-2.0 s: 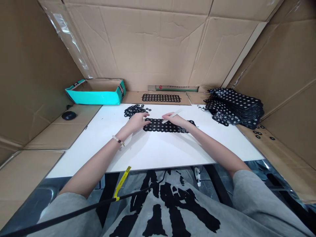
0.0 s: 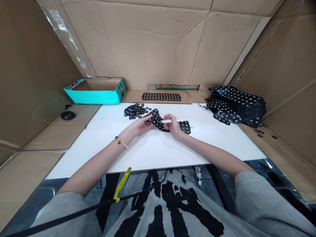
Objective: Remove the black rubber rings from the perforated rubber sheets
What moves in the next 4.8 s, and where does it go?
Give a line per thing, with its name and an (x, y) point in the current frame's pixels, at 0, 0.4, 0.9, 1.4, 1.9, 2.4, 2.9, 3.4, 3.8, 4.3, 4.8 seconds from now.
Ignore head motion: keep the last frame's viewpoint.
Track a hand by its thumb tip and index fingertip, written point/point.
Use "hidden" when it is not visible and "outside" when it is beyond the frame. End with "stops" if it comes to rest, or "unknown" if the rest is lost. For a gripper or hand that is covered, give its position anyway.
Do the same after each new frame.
white pen-shaped tool: (168, 121) (173, 119) (174, 121) (174, 121) (171, 123) (177, 120) (174, 121) (174, 121) stops
left hand: (153, 115)/(152, 116) (158, 125)/(155, 120) (158, 125)/(154, 121) (158, 124)/(154, 121) (158, 123)/(154, 122) (155, 123)/(155, 121) (158, 122)/(155, 121) (160, 125)/(157, 123) (159, 125)/(156, 124) stops
right hand: (169, 113)/(165, 120) (168, 114)/(166, 119) (162, 122)/(164, 122) (162, 122)/(164, 122) (160, 124)/(161, 125) (169, 120)/(171, 120) (164, 120)/(167, 122) (163, 120)/(166, 122) (162, 122)/(166, 122) stops

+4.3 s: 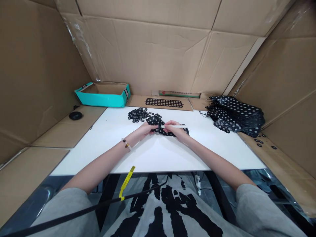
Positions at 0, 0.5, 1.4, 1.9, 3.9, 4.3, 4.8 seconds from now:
right hand: (165, 126)/(166, 126) (164, 128)/(165, 128) (164, 129)/(164, 131) (171, 123)/(171, 123) (168, 129)/(168, 131) stops

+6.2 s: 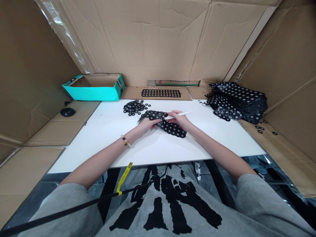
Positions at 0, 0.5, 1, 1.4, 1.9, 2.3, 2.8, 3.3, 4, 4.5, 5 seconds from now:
white pen-shaped tool: (178, 115) (178, 115) (178, 115) (175, 120) (177, 118) (175, 121) (173, 122) (177, 117) (178, 115) (177, 119) (173, 121)
left hand: (161, 120)/(156, 125) (162, 120)/(157, 123) (161, 120)/(158, 121) (161, 120)/(156, 121) (160, 119)/(157, 121) (160, 121)/(157, 122) (160, 123)/(156, 122) (160, 119)/(157, 120) (162, 121)/(161, 120) (160, 119)/(156, 122) (160, 120)/(157, 122)
right hand: (167, 113)/(168, 117) (168, 114)/(169, 118) (167, 113)/(169, 117) (166, 119)/(167, 121) (166, 117)/(167, 119) (164, 120)/(166, 122) (163, 122)/(164, 124) (166, 116)/(168, 119) (167, 115)/(168, 117) (166, 117)/(168, 121) (165, 119)/(166, 123)

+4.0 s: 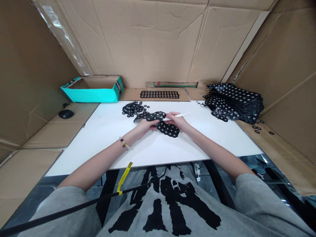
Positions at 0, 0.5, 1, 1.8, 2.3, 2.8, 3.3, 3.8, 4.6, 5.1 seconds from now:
black perforated rubber sheet: (160, 122) (159, 121) (158, 120) (158, 119) (157, 119) (153, 108) (153, 115) (151, 118) stops
white pen-shaped tool: (177, 117) (175, 120) (172, 122) (173, 123) (173, 120) (171, 115) (181, 113) (177, 117) stops
left hand: (160, 122)/(159, 121) (159, 121)/(155, 124) (159, 122)/(156, 124) (159, 123)/(156, 124) (158, 118)/(156, 120) (151, 110)/(152, 110) (155, 116)/(156, 121) (157, 119)/(155, 125) (158, 117)/(157, 121) (158, 119)/(157, 120)
right hand: (165, 116)/(167, 118) (165, 118)/(167, 122) (163, 121)/(165, 124) (163, 122)/(165, 126) (163, 120)/(165, 124) (169, 112)/(168, 114) (172, 110)/(172, 113) (166, 115)/(166, 118) stops

